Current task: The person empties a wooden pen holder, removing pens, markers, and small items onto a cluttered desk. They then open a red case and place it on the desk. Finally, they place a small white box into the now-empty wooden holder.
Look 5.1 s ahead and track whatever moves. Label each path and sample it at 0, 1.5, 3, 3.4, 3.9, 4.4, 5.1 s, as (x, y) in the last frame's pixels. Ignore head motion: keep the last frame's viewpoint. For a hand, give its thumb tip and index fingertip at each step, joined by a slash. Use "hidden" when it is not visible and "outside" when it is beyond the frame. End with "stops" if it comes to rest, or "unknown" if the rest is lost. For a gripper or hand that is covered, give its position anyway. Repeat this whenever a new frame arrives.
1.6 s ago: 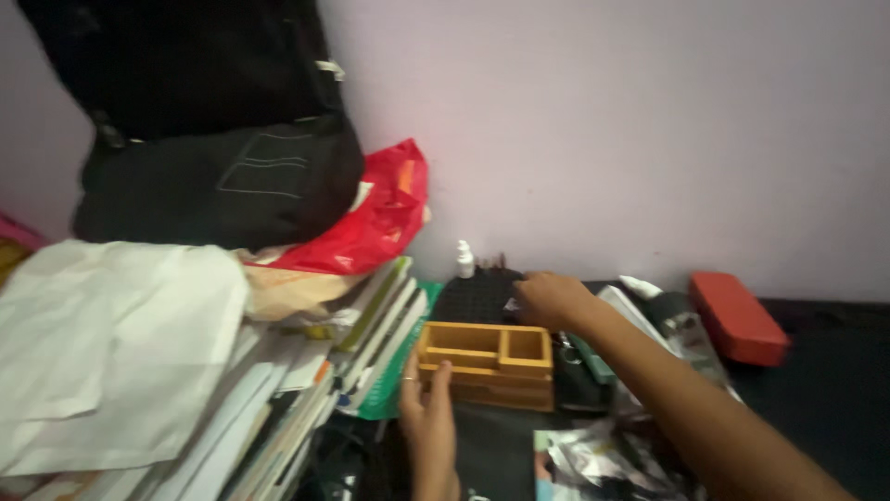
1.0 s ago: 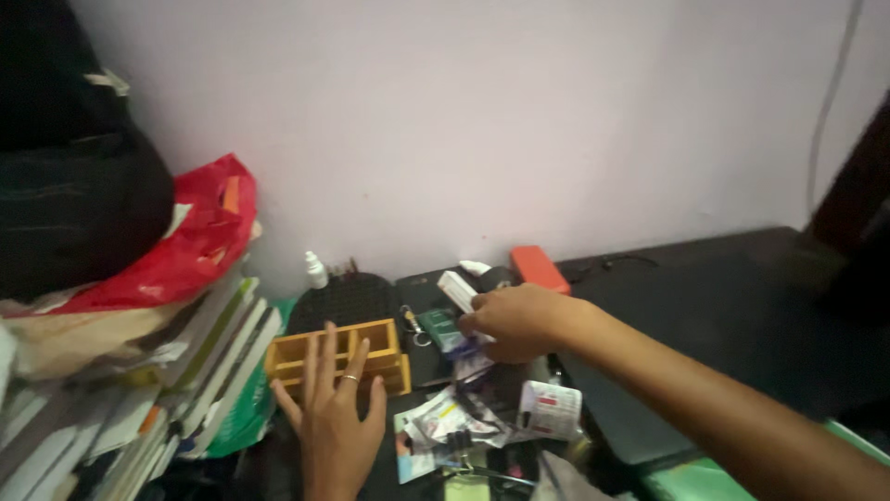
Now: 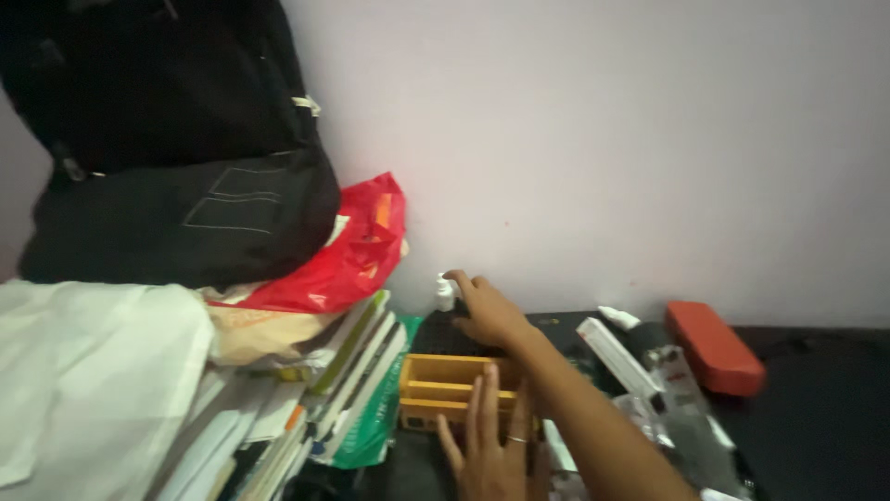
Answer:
wooden pen holder: (462, 392) (462, 392) (462, 392) (462, 392) (462, 392) (462, 392) (437, 430)
small white dropper bottle: (445, 292) (467, 292) hidden hidden hidden hidden hidden
bunch of dark pens: hidden hidden (469, 287) (558, 375) hidden hidden hidden
red pen: (490, 293) (490, 293) (490, 293) (490, 293) (520, 332) (561, 384) (583, 411)
left hand: (542, 433)/(522, 377) (545, 443)/(516, 368) (550, 457)/(521, 376) (547, 455)/(518, 377) (540, 450)/(516, 372) (535, 438)/(514, 368) (506, 486)/(469, 410)
right hand: (458, 323)/(448, 278) (476, 299)/(461, 288) (472, 271)/(473, 274) (562, 351)/(568, 338) (482, 285)/(490, 284) (571, 339)/(581, 333) outside

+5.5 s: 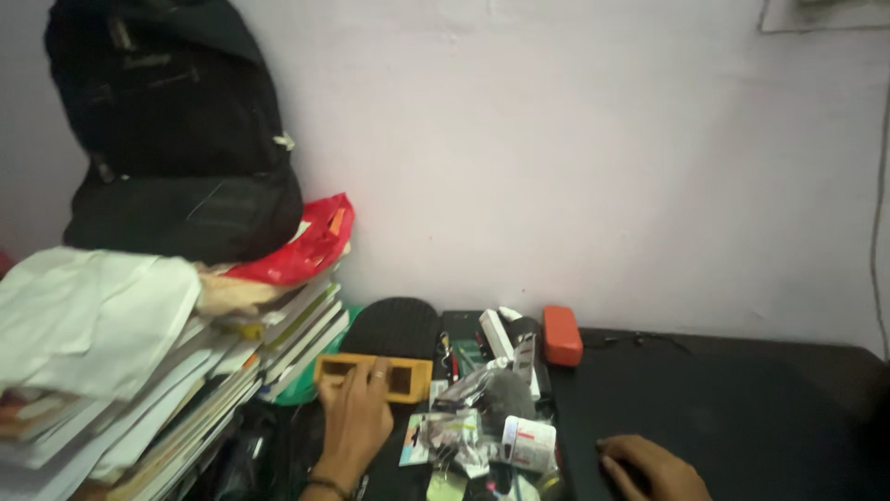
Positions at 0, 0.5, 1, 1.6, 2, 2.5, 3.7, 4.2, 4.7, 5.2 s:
wooden pen holder: (373, 379) (368, 410) stops
red case: (560, 335) (560, 335) (560, 335) (560, 335) (560, 335) (581, 354) (689, 373) (719, 379) (715, 386) (715, 386)
left hand: (377, 394)/(384, 363) (370, 410)/(386, 395) (440, 353)/(423, 336) (532, 390)/(502, 362) (520, 402)/(500, 366) (563, 358)/(574, 326) (684, 443)/(672, 382) (696, 493)/(663, 432) (601, 453)/(609, 445) (441, 475)/(448, 446)
right hand: (604, 462)/(603, 446) (606, 464)/(604, 452) (608, 463)/(604, 454) (605, 467)/(605, 456) (609, 462)/(606, 451) (609, 456)/(608, 444) (694, 424)/(706, 382) (724, 416)/(739, 380) (719, 434)/(717, 417) (675, 497)/(666, 471)

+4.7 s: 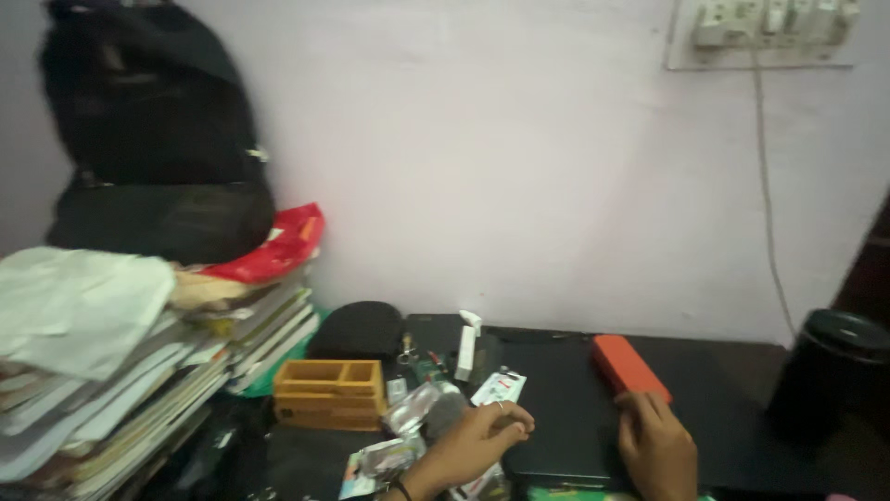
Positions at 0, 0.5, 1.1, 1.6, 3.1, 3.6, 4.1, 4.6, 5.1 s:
plastic pen packet: (375, 470) hidden hidden (413, 477) (390, 477) stops
crumpled silver foil wrapper: (389, 456) hidden hidden hidden (383, 455) (379, 456) (388, 419) (550, 436) (555, 431)
left hand: (520, 427)/(530, 423) (381, 445)/(388, 422) outside/(382, 454) (374, 479)/(364, 461) outside/(384, 467) outside/(390, 460) (377, 484)/(365, 443) (516, 459)/(532, 421) (441, 455)/(444, 416)
right hand: (623, 412)/(622, 398) (585, 467)/(581, 446) (579, 464)/(580, 443) (584, 466)/(586, 449) (581, 465)/(581, 449) (579, 463)/(577, 448) (579, 455)/(580, 437) (583, 458)/(584, 442) (558, 481)/(564, 446)

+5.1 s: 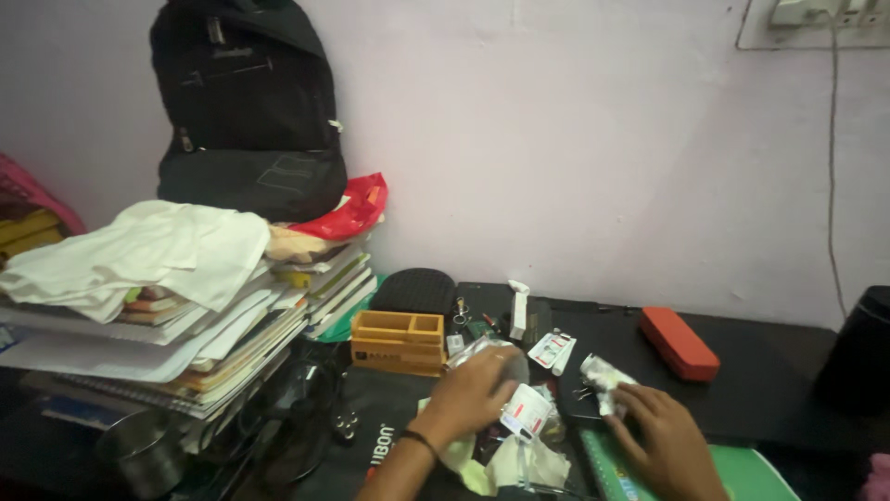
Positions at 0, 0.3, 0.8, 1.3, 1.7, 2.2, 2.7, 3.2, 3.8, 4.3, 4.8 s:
plastic pen packet: (464, 404) (464, 404) (464, 404) (464, 404) (464, 404) (464, 404) (462, 402) (435, 393) (476, 368) (445, 365) (460, 376)
crumpled silver foil wrapper: (608, 381) (635, 376) stops
left hand: (512, 386)/(514, 355) (423, 410)/(422, 392) (443, 432)/(440, 414) (454, 435)/(439, 411) (440, 428)/(446, 405) (444, 429)/(439, 403) (437, 420)/(439, 400) (401, 398)/(404, 380) (429, 404)/(424, 402) (431, 408)/(421, 395) (438, 417)/(435, 406)
right hand: (614, 419)/(619, 391) (639, 408)/(646, 399) (637, 422)/(642, 411) (631, 428)/(637, 417) (632, 429)/(635, 415) (637, 428)/(642, 419) (610, 431)/(613, 420) (463, 416)/(451, 383) (470, 372)/(469, 371) (437, 388)/(441, 378) (462, 391)/(460, 390)

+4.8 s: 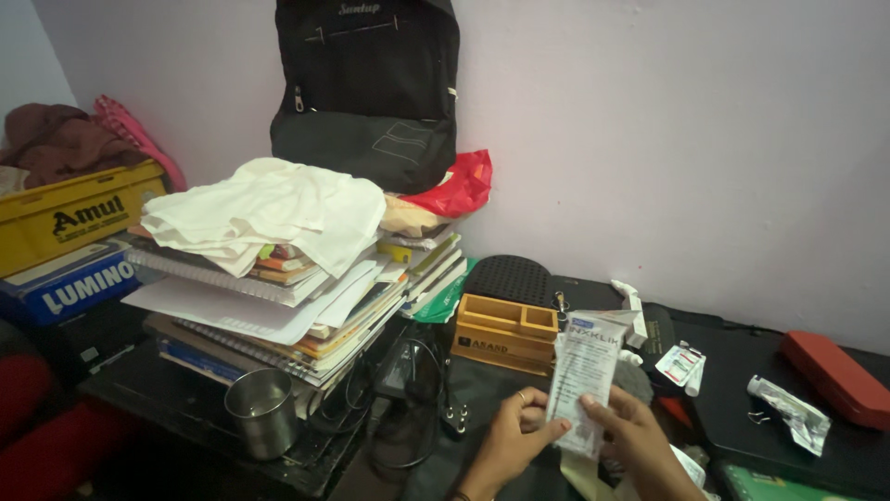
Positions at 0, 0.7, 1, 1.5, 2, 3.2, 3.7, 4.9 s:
plastic pen packet: (584, 383) (535, 359) (538, 368) (534, 367) (538, 369) (541, 369) (541, 371) (551, 379)
left hand: (565, 426)/(556, 412) (541, 405)/(524, 373) (539, 401)/(527, 378) (539, 402)/(523, 370) (539, 402)/(524, 370) (538, 400)/(525, 372) (543, 403)/(531, 369) (562, 437)/(530, 372)
right hand: (586, 400)/(577, 398) (566, 431)/(561, 389) (561, 426)/(568, 407) (569, 420)/(576, 399) (571, 421)/(570, 387) (574, 426)/(571, 413) (580, 439)/(584, 432) (580, 417)/(582, 403)

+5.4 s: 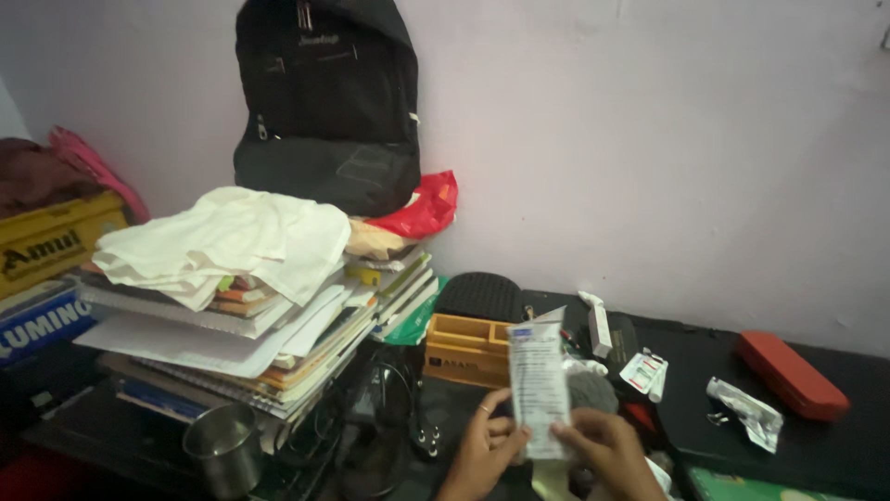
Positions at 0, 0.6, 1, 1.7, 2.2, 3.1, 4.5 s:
plastic pen packet: (540, 388) (524, 312) (528, 349) (570, 401) (545, 392) (457, 282) (462, 298)
left hand: (525, 432)/(508, 392) (515, 416)/(502, 394) (492, 404)/(471, 380) (530, 440)/(521, 434) (499, 411)/(498, 402) (494, 415)/(488, 404) (504, 422)/(498, 417)
right hand: (560, 431)/(559, 433) (519, 352)/(535, 338) (525, 396)/(538, 378) (546, 414)/(540, 426) (536, 423)/(535, 414) (460, 312)/(464, 303) (470, 311)/(482, 308)

